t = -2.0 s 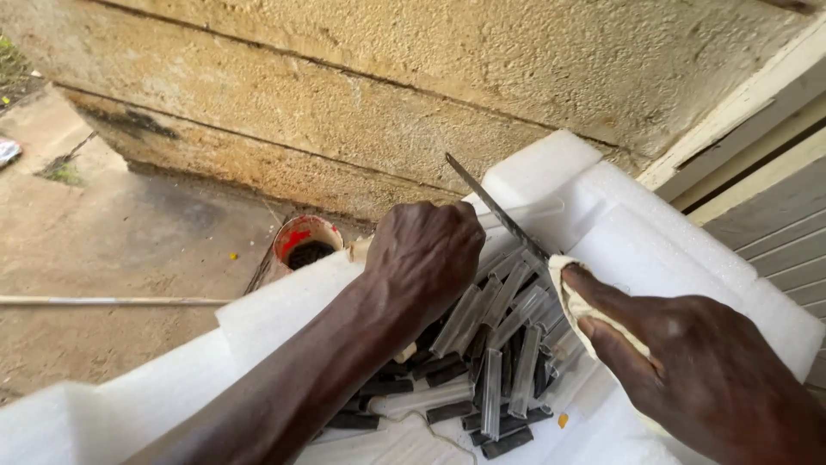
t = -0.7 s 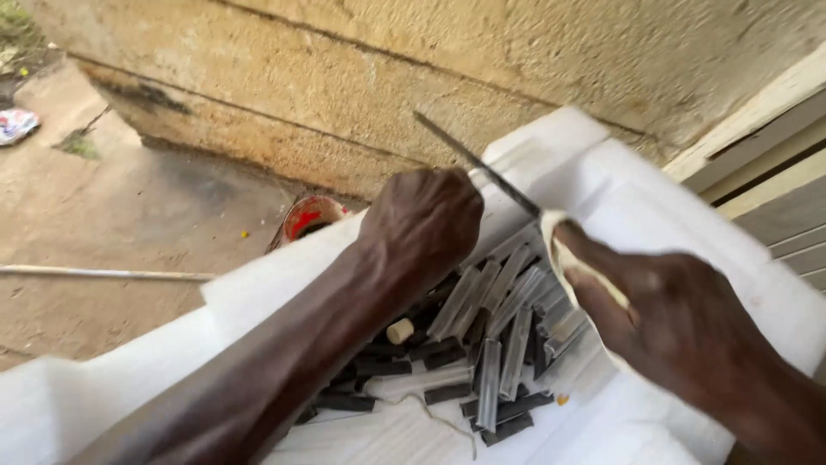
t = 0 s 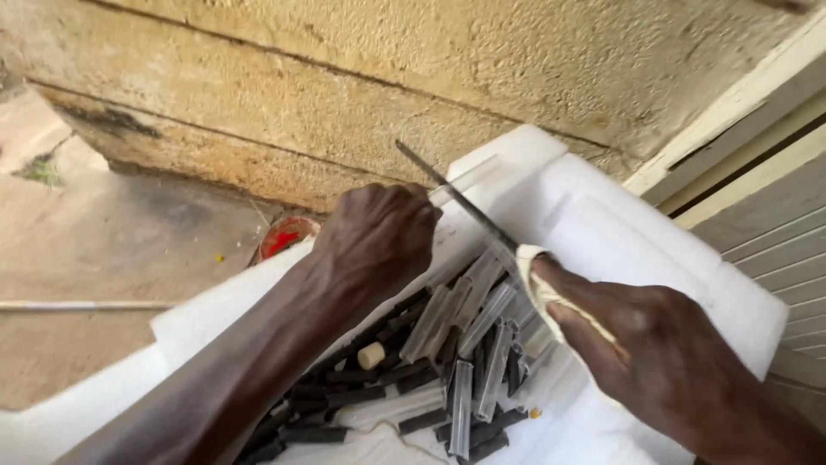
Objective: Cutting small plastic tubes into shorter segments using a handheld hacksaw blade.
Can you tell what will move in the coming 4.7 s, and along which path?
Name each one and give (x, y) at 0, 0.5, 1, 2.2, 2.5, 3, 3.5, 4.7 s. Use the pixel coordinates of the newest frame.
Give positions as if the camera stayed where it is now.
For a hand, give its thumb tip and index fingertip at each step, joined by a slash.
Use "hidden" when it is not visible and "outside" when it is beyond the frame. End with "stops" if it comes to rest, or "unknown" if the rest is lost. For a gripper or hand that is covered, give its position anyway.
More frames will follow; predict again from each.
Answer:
hacksaw blade: (485, 222) (509, 216) (674, 224) (490, 228) (555, 258) (525, 356) (395, 451) (395, 451)
cream cloth rag: (555, 304) (593, 300) (798, 342) (553, 303) (652, 354) (724, 418) (502, 383) (496, 391)
long clear plastic tube: (443, 194) (454, 181) (452, 197) (447, 197) (457, 188) (368, 114) (390, 382) (364, 329)
left hand: (420, 204)/(411, 246) (421, 207)/(413, 242) (424, 205)/(419, 243) (420, 203)/(417, 245) (415, 208)/(413, 237) (343, 169)/(348, 181) (364, 404)/(384, 440) (381, 336)/(405, 354)
right hand: (552, 317)/(532, 254) (583, 332)/(559, 263) (751, 312)/(742, 342) (556, 314)/(533, 251) (638, 363)/(603, 286) (654, 411)/(583, 369) (520, 367)/(513, 273) (404, 352)/(389, 298)

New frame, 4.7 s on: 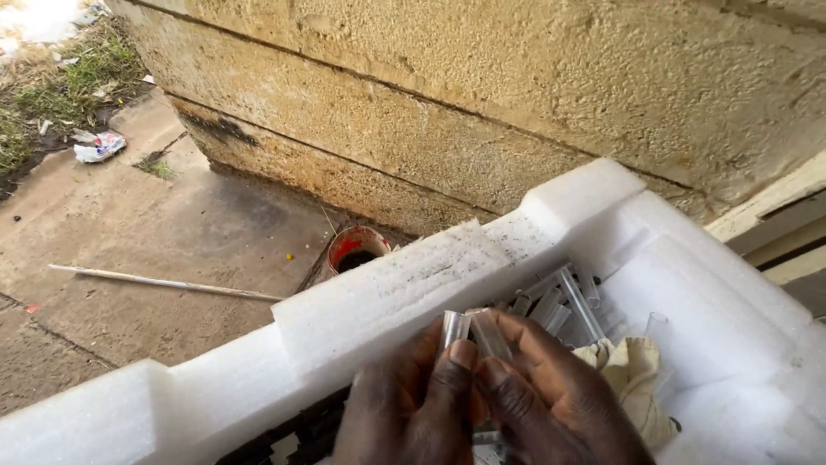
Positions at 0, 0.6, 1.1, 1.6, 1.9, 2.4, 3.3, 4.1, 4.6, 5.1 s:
hacksaw blade: (480, 442) (480, 442) (480, 442) (480, 442) (480, 442) (480, 442) (471, 450) outside (620, 226) (614, 242)
cream cloth rag: (629, 381) (629, 381) (629, 381) (629, 381) (629, 381) (629, 381) (556, 419) (684, 457) (673, 359) (658, 363)
long clear plastic tube: (453, 336) (451, 308) (450, 355) (448, 440) (298, 439) (427, 318) (532, 239) (513, 224) (560, 227) (556, 225)
short clear plastic tube piece: (492, 340) (548, 325) (548, 401) (548, 461) (510, 447) (542, 338) (544, 353) stops
left hand: (469, 344)/(486, 363) (698, 436)/(629, 443) unknown
right hand: (488, 361)/(469, 313) (547, 351)/(488, 289) unknown

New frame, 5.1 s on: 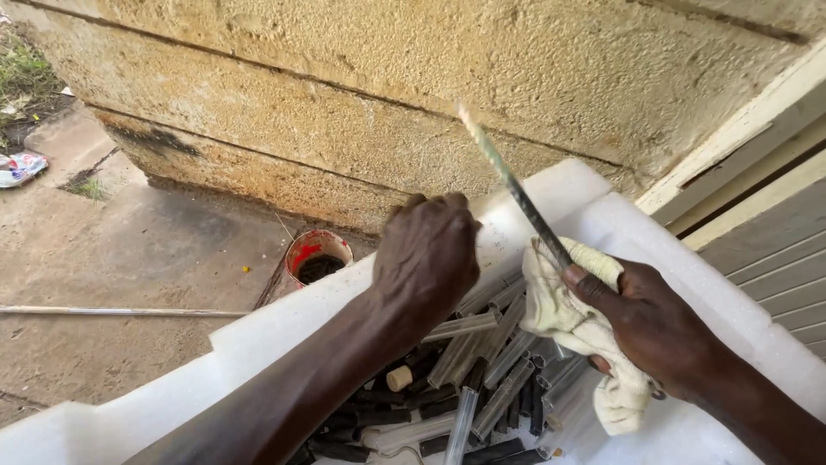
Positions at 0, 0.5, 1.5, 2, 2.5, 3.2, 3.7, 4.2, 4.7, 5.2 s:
hacksaw blade: (536, 217) (484, 190) (421, 179) (401, 145) (404, 169) (386, 121) (446, 160) (424, 140) (399, 143) (406, 138)
cream cloth rag: (583, 325) (574, 348) (524, 287) (561, 293) (496, 263) (532, 226) (521, 266) (522, 281) (521, 279) (549, 291)
long clear plastic tube: (485, 207) (491, 251) (406, 177) (415, 167) (375, 150) (388, 109) (414, 116) (411, 119) (374, 130) (378, 124)
left hand: (457, 225)/(457, 248) (551, 282)/(531, 318) (471, 200)/(455, 234) (464, 195)/(460, 221) (438, 166)/(447, 217) (473, 131)/(491, 199) (487, 179)/(479, 223) (474, 176)/(484, 192) (447, 155)/(455, 201) (469, 151)/(475, 200)
right hand: (563, 273)/(568, 311) (544, 262)/(512, 306) (579, 383)/(559, 385) (670, 325)/(651, 287) (593, 434)/(566, 385) (519, 328)/(512, 277) (587, 308)/(570, 272) (491, 450)/(453, 406) (522, 452)/(529, 446) (570, 375)/(547, 303)

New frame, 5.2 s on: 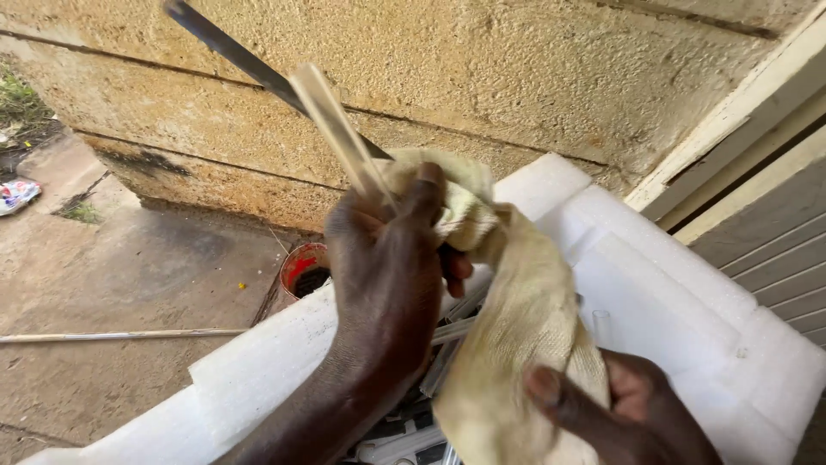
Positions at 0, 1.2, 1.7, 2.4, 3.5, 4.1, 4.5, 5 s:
hacksaw blade: (381, 155) (423, 178) (417, 194) (475, 200) (507, 233) (478, 247) (478, 251) (465, 239)
cream cloth rag: (516, 304) (534, 309) (513, 299) (553, 294) (567, 310) (537, 318) (536, 322) (523, 310)
long clear plastic tube: (348, 145) (405, 180) (398, 194) (453, 233) (453, 217) stops
left hand: (440, 166)/(448, 214) (470, 205)/(463, 232) (464, 211)/(459, 244) (544, 255)/(520, 301) (421, 240)/(422, 260) (453, 242)/(421, 270) (436, 251)/(415, 275) (441, 248)/(419, 272)
right hand: (552, 381)/(530, 309) (597, 331)/(601, 254) (549, 326)/(560, 264) (529, 335)/(579, 202) (567, 332)/(559, 269) (552, 345)/(526, 268) (547, 345)/(523, 270) (542, 333)/(506, 259)

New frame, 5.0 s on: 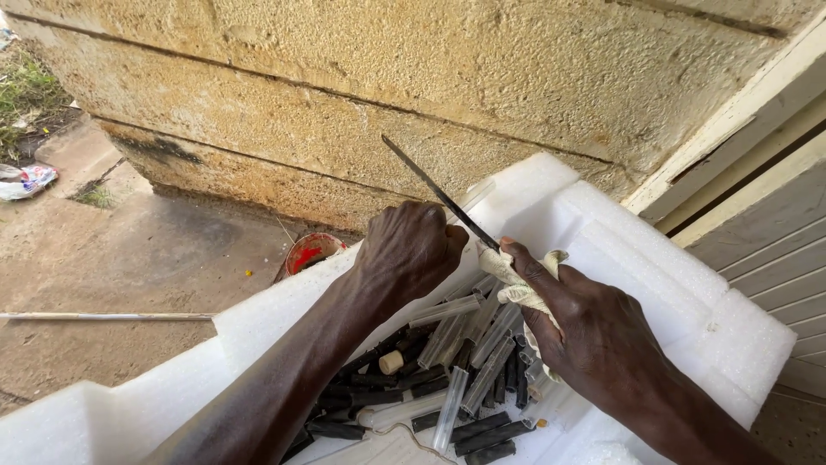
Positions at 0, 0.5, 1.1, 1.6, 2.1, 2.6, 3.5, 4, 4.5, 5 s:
hacksaw blade: (470, 222) (475, 225) (473, 223) (471, 223) (470, 222) (484, 236) (475, 229) (482, 244) (486, 242) (484, 231)
cream cloth rag: (523, 292) (523, 289) (520, 284) (519, 284) (525, 288) (532, 304) (525, 299) (529, 318) (541, 318) (534, 303)
long clear plastic tube: (461, 207) (463, 209) (467, 214) (464, 213) (469, 214) (472, 214) (467, 210) (467, 216) (470, 213) (480, 215)
left hand: (446, 231)/(424, 253) (447, 234)/(426, 258) (441, 236)/(433, 258) stops
right hand: (541, 314)/(508, 242) (540, 316)/(512, 243) (536, 306)/(505, 238) (531, 306)/(503, 235) (530, 310)/(505, 235) (545, 332)/(514, 253) (536, 327)/(504, 246) (554, 344)/(519, 258) (553, 351)/(522, 270) (549, 340)/(524, 256)

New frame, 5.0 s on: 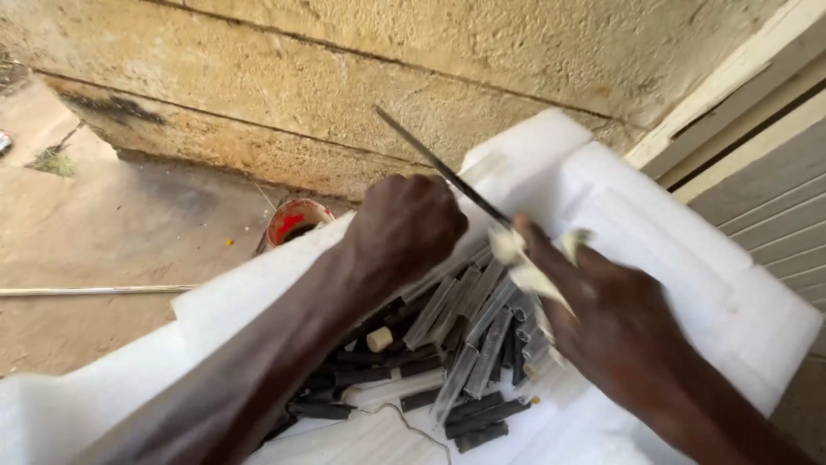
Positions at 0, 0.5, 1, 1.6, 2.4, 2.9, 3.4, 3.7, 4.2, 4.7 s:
hacksaw blade: (474, 196) (462, 202) (482, 214) (469, 199) (491, 228) (487, 187) (490, 211) (478, 195) (467, 192) (457, 182)
cream cloth rag: (529, 274) (519, 277) (538, 294) (525, 278) (548, 317) (539, 273) (554, 300) (534, 280) (516, 272) (513, 259)
long clear plastic tube: (469, 178) (458, 181) (462, 175) (466, 186) (465, 185) (469, 192) (469, 179) (472, 174) (481, 188) (485, 189)
right hand: (544, 313)/(518, 224) (530, 311)/(505, 223) (549, 327)/(532, 248) (537, 301)/(506, 223) (560, 337)/(533, 249) (538, 292)/(537, 224) (562, 323)/(542, 246) (539, 297)/(525, 233) (538, 292)/(500, 211) (522, 283)/(494, 210)

